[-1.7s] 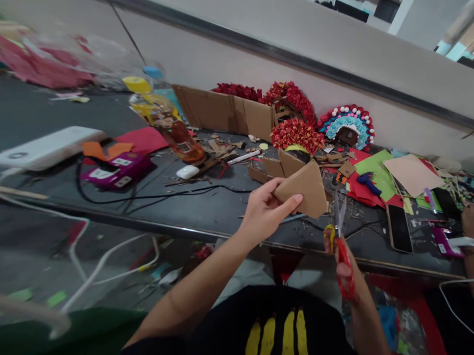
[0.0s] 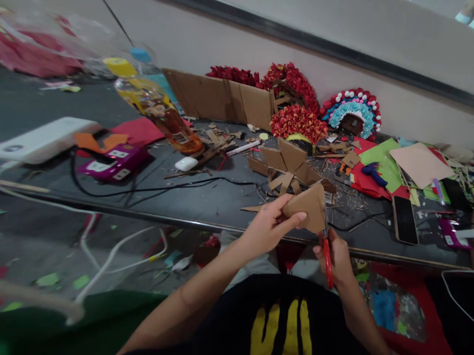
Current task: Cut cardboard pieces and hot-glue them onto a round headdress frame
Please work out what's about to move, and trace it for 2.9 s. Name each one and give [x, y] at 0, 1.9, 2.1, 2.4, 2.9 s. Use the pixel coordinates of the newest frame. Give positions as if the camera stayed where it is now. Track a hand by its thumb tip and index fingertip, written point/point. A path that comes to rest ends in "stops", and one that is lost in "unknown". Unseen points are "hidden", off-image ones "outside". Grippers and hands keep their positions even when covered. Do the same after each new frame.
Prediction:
small brown cardboard piece: [309, 208] [300, 199] [300, 197] [297, 200] [299, 194]
left hand: [306, 215]/[301, 211] [301, 206]/[288, 197] [300, 203]/[294, 192] [298, 204]/[285, 195] [304, 202]/[290, 200]
right hand: [315, 243]/[316, 239] [325, 241]/[314, 239] unknown

